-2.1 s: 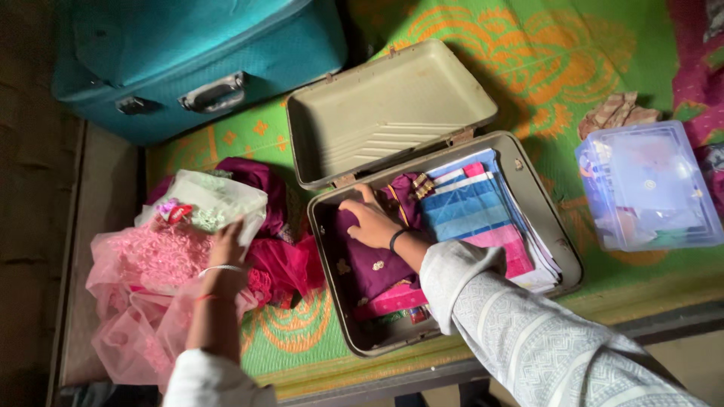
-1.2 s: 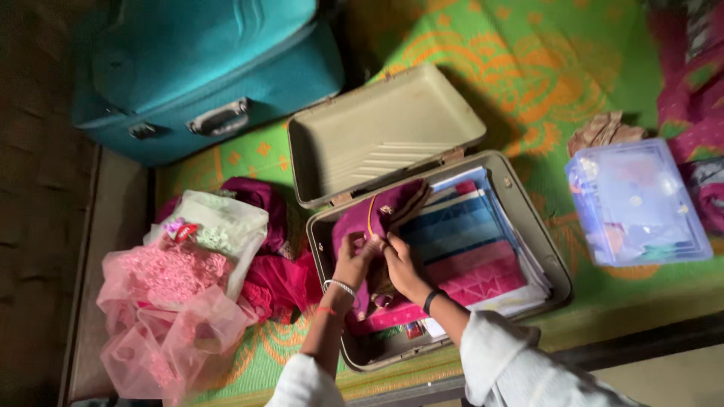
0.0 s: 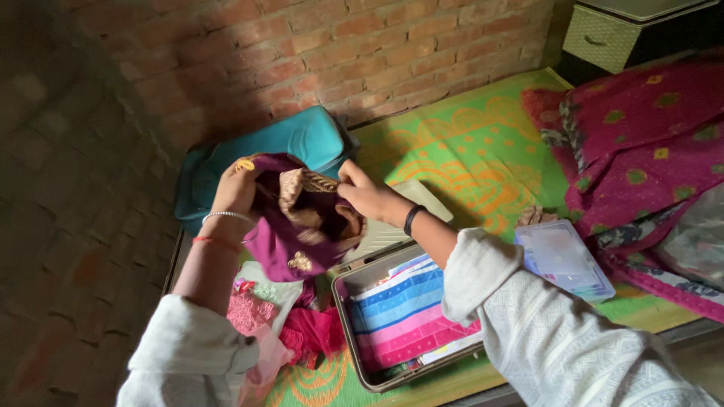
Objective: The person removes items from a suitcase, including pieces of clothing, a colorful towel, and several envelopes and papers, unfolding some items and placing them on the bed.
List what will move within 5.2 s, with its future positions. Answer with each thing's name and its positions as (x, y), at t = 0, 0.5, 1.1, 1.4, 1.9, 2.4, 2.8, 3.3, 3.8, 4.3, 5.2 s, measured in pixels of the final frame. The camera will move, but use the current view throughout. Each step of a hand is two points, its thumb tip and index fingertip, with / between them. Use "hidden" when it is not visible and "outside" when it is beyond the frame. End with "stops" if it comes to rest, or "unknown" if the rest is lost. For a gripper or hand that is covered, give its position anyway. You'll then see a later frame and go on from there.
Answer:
purple blouse with gold embroidery: (301, 217) (295, 225) (260, 215) (319, 238) (295, 234) (349, 249) (347, 218) (290, 223) (262, 232) (297, 220) (345, 266)
left hand: (267, 165)/(271, 160) (254, 174)/(254, 174) (236, 126)/(230, 123) (269, 145)/(264, 135) (296, 141)/(295, 142) (338, 198)/(323, 175) (297, 145)/(293, 139) (209, 28)/(210, 43) (125, 20)/(131, 25) outside (202, 135)/(207, 142)
right hand: (341, 192)/(345, 186) (330, 174)/(334, 175) (341, 196)/(348, 195) (345, 198)/(349, 197) (351, 147)/(330, 158) (327, 152)/(327, 155) (312, 143)/(325, 140) (339, 225)/(335, 197) (299, 229)/(298, 212) (355, 186)/(352, 184) (368, 147)/(364, 144)

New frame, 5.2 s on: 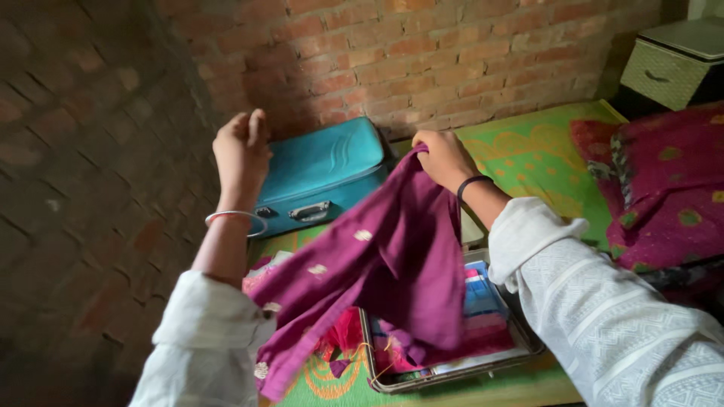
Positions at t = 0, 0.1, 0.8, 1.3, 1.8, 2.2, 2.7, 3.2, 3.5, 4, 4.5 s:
purple blouse with gold embroidery: (379, 260) (390, 267) (358, 255) (356, 247) (380, 275) (383, 227) (382, 239) (356, 261) (376, 236) (384, 249) (277, 251)
left hand: (272, 119)/(275, 126) (291, 133)/(287, 135) (322, 138)/(324, 135) (328, 206)/(322, 198) (343, 179)/(349, 175) (308, 185)/(301, 171) (354, 163)/(352, 155) (312, 166)/(292, 159) (301, 192)/(284, 186) (326, 193)/(329, 176) (216, 186)/(198, 169)
right hand: (418, 149)/(414, 146) (406, 152)/(404, 146) (390, 217)/(386, 207) (458, 147)/(457, 142) (383, 229)/(387, 214) (433, 152)/(432, 148) (377, 173)/(380, 159) (417, 201)/(422, 200) (432, 167)/(434, 167) (361, 198)/(358, 185) (260, 228)/(254, 191)

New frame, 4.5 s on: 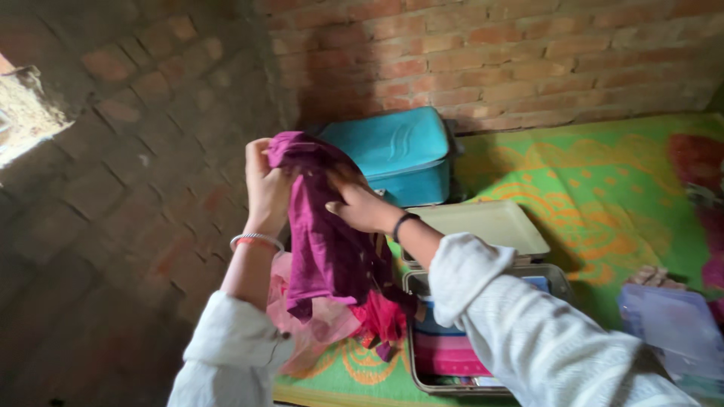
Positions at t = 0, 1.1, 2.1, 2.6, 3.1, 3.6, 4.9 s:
purple blouse with gold embroidery: (328, 232) (285, 293) stops
colorful striped towel: (443, 345) (443, 345) (443, 345) (454, 330) (464, 308) (462, 295) (449, 223)
left hand: (293, 162)/(279, 144) (424, 259)/(417, 239) (485, 314)/(476, 297) (484, 313)/(476, 296) (485, 287)/(465, 262) (459, 239)/(449, 230) (395, 62)/(407, 78)
right hand: (326, 209)/(324, 172) (454, 248)/(451, 233) (527, 340)/(541, 319) (503, 300)/(505, 297) (479, 261)/(484, 262) (487, 251)/(484, 237) (502, 102)/(498, 109)

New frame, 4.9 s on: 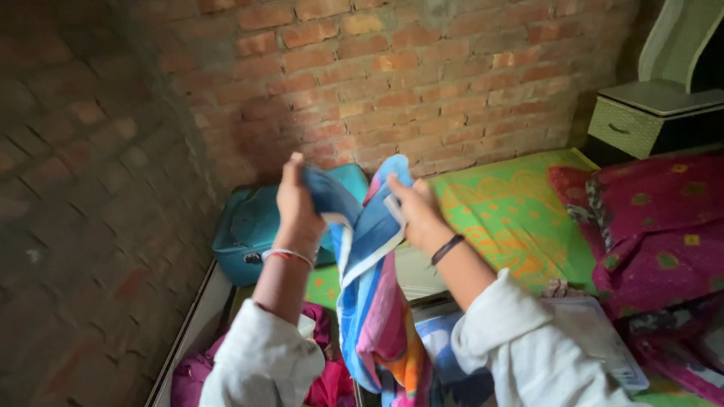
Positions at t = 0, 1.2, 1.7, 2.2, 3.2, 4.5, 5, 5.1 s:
colorful striped towel: (373, 288) (362, 293) (347, 303) (294, 305) (294, 306) (276, 332) (289, 306) (286, 315)
left hand: (291, 157)/(304, 169) (339, 196)/(325, 164) (271, 181)/(280, 181) (111, 221)/(141, 207) (157, 210)/(188, 195) (178, 277)/(195, 268) (222, 267)/(214, 285) (234, 261)/(193, 248)
right hand: (394, 178)/(392, 183) (315, 130)/(306, 129) (328, 249)/(327, 234) (344, 218)/(345, 196) (301, 266)/(305, 254) (314, 247)/(306, 242) (247, 179)/(236, 171) (222, 196)/(208, 188)

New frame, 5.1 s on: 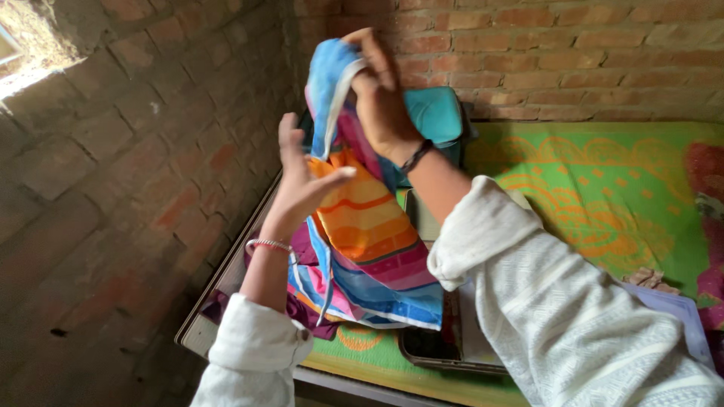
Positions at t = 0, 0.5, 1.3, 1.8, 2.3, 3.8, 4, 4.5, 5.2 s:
colorful striped towel: (360, 220) (295, 174) (242, 223) (274, 261) (289, 257) stops
clear packet of beaded ornaments: hidden hidden hidden hidden (457, 271) (457, 271) (457, 271) (443, 280) (440, 257)
left hand: (337, 149)/(299, 128) (202, 107)/(213, 93) (137, 149)/(141, 147) (263, 188)/(254, 175) (371, 203)/(363, 187) (467, 292)/(446, 272) (452, 296)/(435, 273) (434, 306)/(414, 292) (429, 272)/(430, 274)
right hand: (346, 75)/(336, 62) (333, 210)/(340, 200) (236, 127)/(216, 104) (278, 190)/(270, 183) (397, 202)/(388, 193) (491, 293)/(481, 278) (473, 301)/(466, 277) (445, 304)/(456, 281) (444, 275)/(446, 277)

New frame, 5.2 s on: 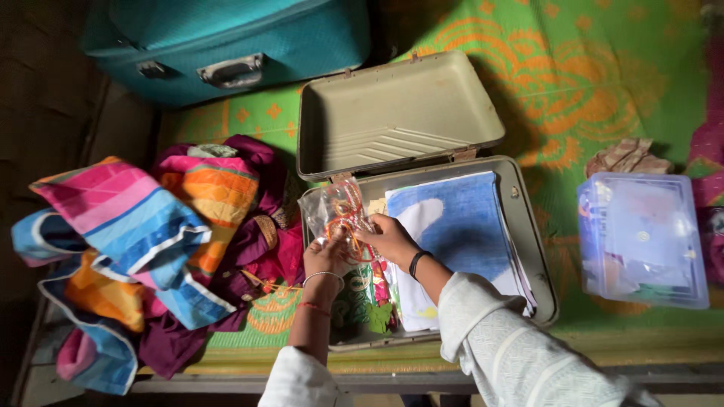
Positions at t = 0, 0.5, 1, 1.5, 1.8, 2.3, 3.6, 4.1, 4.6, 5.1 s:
clear packet of beaded ornaments: (337, 219) (302, 243) (253, 266) (142, 273) (120, 262) (131, 249) (100, 237) stops
small gold trinket: hidden hidden hidden hidden hidden hidden (379, 226) (379, 226) (387, 217) (327, 216)
left hand: (337, 232)/(339, 232) (285, 267)/(264, 251) (277, 291)/(231, 244) (113, 315)/(102, 291) (101, 305)/(75, 283) (108, 267)/(83, 263) (400, 269)/(385, 259) (382, 246)/(375, 233) (384, 228)/(381, 217) (322, 221)/(321, 217)
right hand: (356, 233)/(362, 231) (339, 255)/(345, 251) (304, 306)/(304, 291) (141, 315)/(152, 294) (113, 286)/(119, 264) (115, 262)/(127, 231) (438, 269)/(446, 255) (394, 240)/(391, 218) (393, 222)/(390, 209) (332, 224)/(330, 214)

